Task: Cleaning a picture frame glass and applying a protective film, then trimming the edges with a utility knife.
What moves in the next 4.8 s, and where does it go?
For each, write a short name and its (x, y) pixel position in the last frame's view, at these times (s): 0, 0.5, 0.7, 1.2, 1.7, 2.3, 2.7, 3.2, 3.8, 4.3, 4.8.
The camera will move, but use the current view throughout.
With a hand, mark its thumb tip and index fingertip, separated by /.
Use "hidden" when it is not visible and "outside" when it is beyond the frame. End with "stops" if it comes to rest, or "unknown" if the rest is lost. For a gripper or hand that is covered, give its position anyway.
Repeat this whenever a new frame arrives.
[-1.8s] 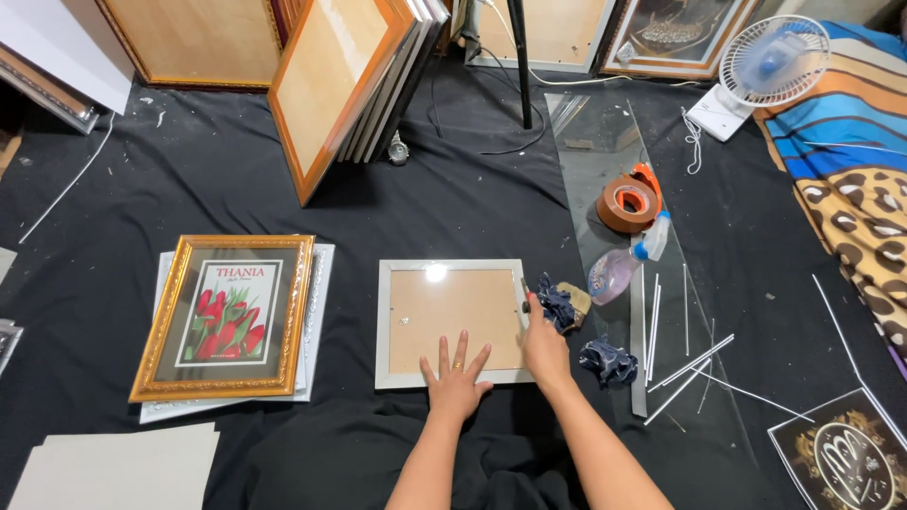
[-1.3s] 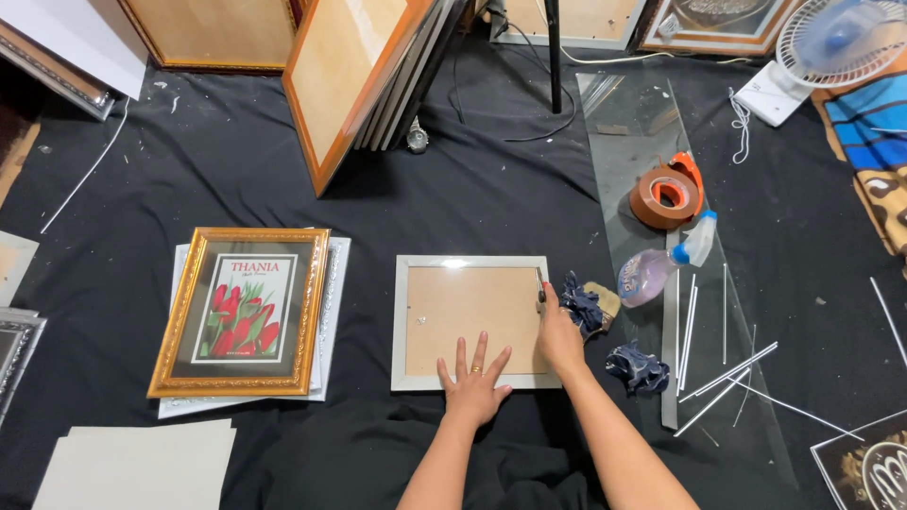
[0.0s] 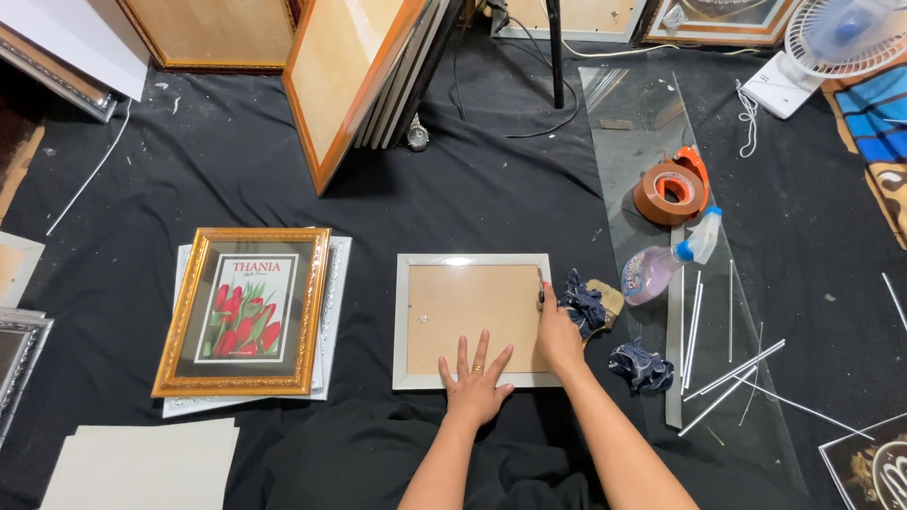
red utility knife: (543, 297) (543, 295) (541, 296) (540, 295) (545, 307) (548, 329) (556, 321) (541, 321) (542, 322) (545, 328) (549, 337)
left hand: (508, 386)/(507, 347) (507, 385)/(507, 346) (508, 385)/(507, 346) (507, 382)/(505, 344) (507, 384)/(507, 345) (510, 382)/(509, 344) (506, 377)/(503, 337) (504, 371)/(502, 334) stops
right hand: (544, 318)/(549, 286) (545, 315)/(550, 282) (544, 315)/(548, 281) (543, 314)/(547, 281) (542, 321)/(551, 295) (559, 348)/(555, 317) (563, 346)/(564, 313) (552, 341)/(549, 311) (554, 351)/(550, 315) (555, 348)/(551, 316) (550, 345)/(555, 325)

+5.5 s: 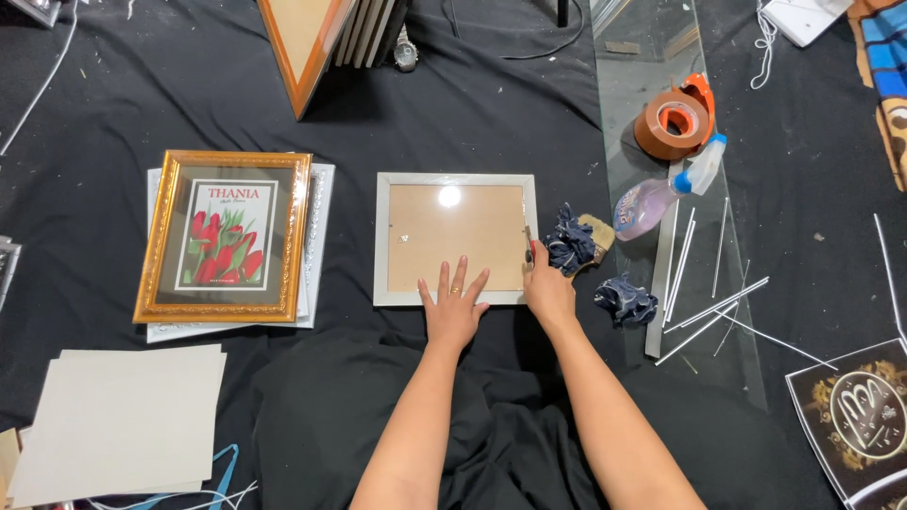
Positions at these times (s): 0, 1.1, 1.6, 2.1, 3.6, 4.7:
red utility knife: (530, 258) (540, 297) (544, 301) (535, 263) (545, 312) (536, 263)
right hand: (537, 271)/(539, 245) (540, 300)/(546, 285) (540, 305)/(548, 289) (532, 269)/(537, 245) (538, 314)/(549, 298) (533, 271)/(537, 246)

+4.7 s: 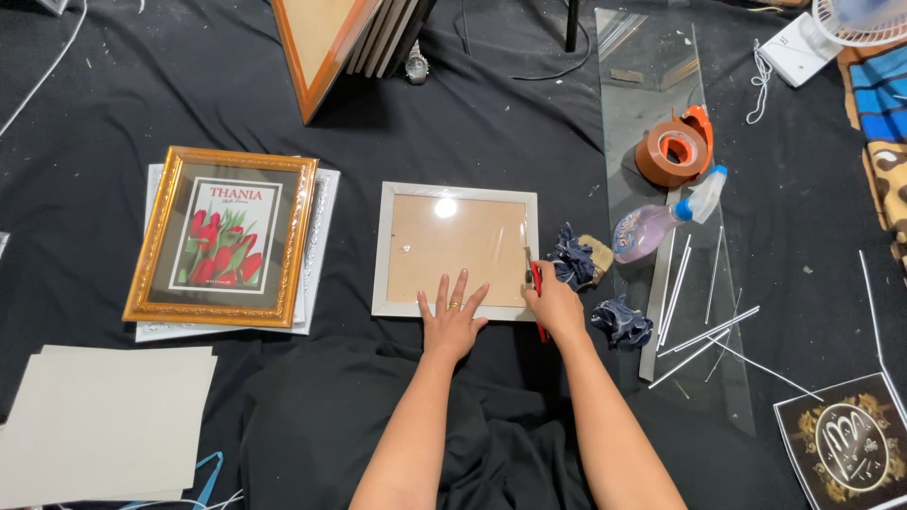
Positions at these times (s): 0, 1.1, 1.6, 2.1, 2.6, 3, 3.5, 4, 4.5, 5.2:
red utility knife: (536, 283) (543, 286) (548, 275) (538, 278) (550, 295) (547, 318) (546, 341) (521, 318) (433, 318) (423, 302)
left hand: (485, 319)/(485, 286) (498, 311)/(486, 284) (503, 293)/(522, 250) (504, 295)/(516, 253) (498, 320)/(504, 288) (483, 333)/(496, 299) (483, 343)/(494, 304) (420, 297)/(413, 278) (371, 297)/(360, 292) (372, 299)/(362, 298)
right hand: (533, 292)/(537, 267) (538, 291)/(544, 270) (542, 278)/(554, 257) (534, 283)/(539, 260) (552, 302)/(553, 276) (548, 325)/(548, 298) (539, 346)/(546, 325) (512, 330)/(523, 298) (438, 325)/(432, 314) (425, 306)/(422, 298)

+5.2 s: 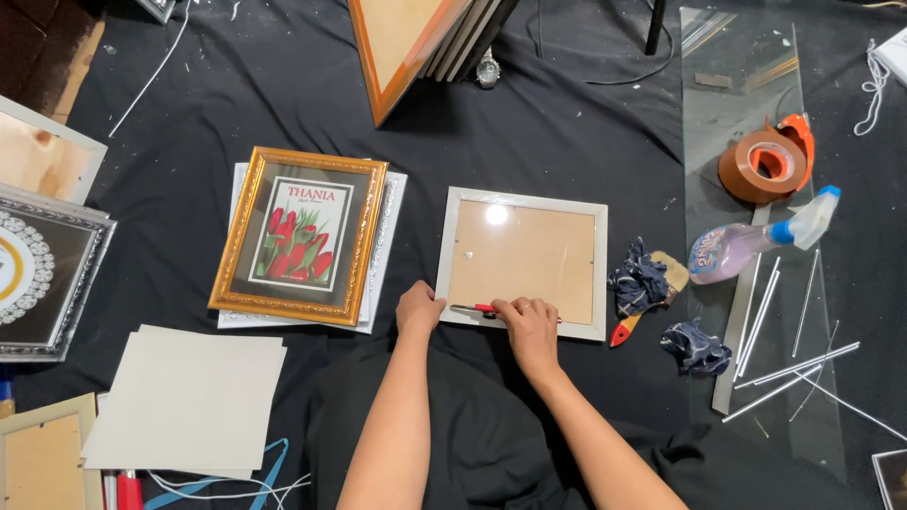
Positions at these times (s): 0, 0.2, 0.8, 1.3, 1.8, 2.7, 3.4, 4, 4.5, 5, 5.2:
red utility knife: (495, 310) (494, 310) (493, 310) (494, 309) (497, 311) (496, 309) (508, 309) (511, 308) (514, 311) (509, 307) (505, 309)
right hand: (496, 314)/(493, 306) (497, 315)/(494, 307) (493, 316)/(491, 305) (496, 315)/(493, 305) (498, 316)/(495, 306) (498, 316)/(493, 307) (511, 315)/(507, 306) (512, 315)/(508, 306) (516, 314)/(512, 307) (511, 314)/(508, 306) (507, 315)/(502, 308)

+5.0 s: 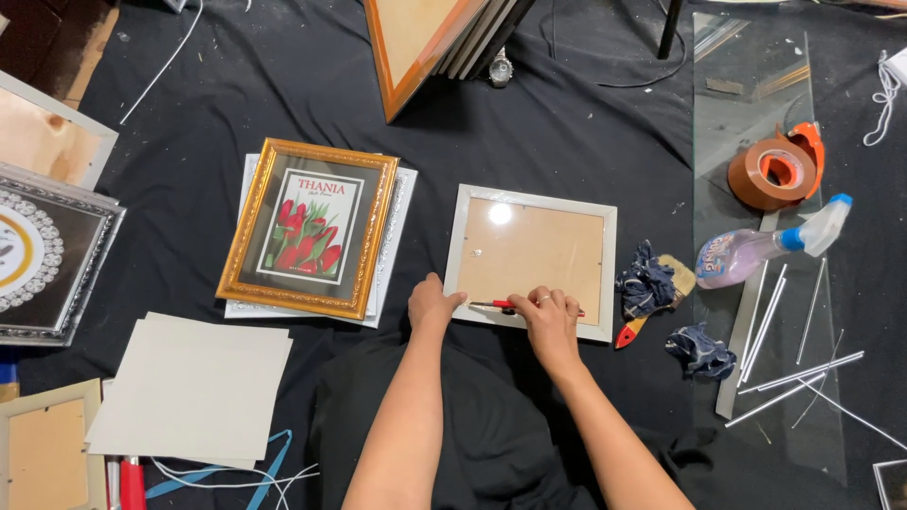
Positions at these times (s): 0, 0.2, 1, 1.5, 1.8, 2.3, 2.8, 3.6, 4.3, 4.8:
red utility knife: (514, 305) (510, 306) (533, 301) (499, 305) (500, 306) (498, 306) (499, 306) (499, 307) (536, 311) (553, 313)
right hand: (516, 311)/(513, 303) (512, 313)/(507, 305) (536, 310)/(530, 302) (500, 311)/(497, 303) (499, 311)/(497, 304) (499, 312)/(496, 305) (500, 310)/(496, 302) (499, 313)/(496, 305) (536, 318)/(532, 307) (551, 319)/(546, 311)

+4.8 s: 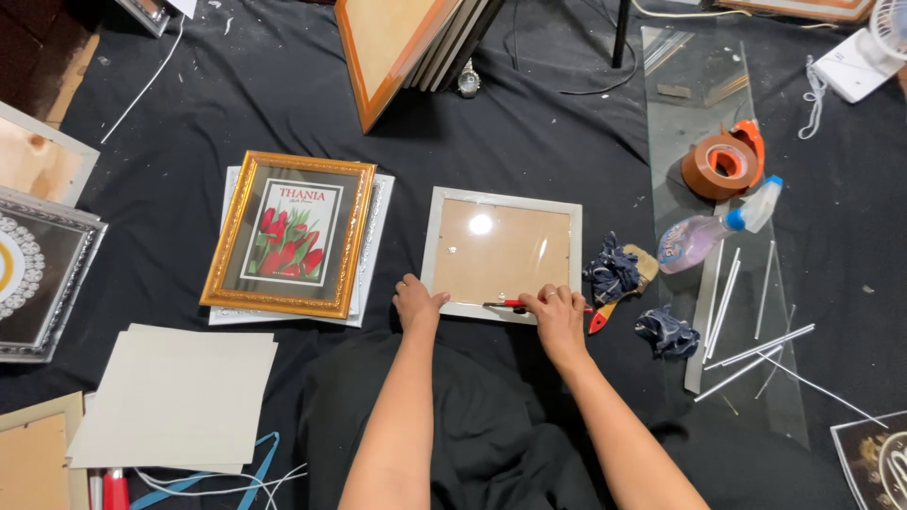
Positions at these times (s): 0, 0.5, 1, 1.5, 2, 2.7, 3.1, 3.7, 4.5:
red utility knife: (527, 305) (557, 289) (544, 308) (519, 307) (519, 308) (530, 312) (538, 302) (534, 310) (533, 311)
left hand: (447, 295)/(414, 286) (434, 301)/(412, 285) (467, 343)/(449, 312) (463, 339)/(455, 296) (465, 343)/(456, 294) (469, 344)/(455, 295) (468, 342)/(454, 295) (479, 351)/(483, 301) (480, 349)/(483, 301)
right hand: (526, 310)/(521, 303) (561, 296)/(559, 287) (546, 319)/(543, 305) (521, 314)/(514, 304) (521, 314)/(511, 303) (531, 315)/(522, 308) (541, 308)/(532, 301) (537, 313)/(527, 306) (537, 313)/(527, 308)

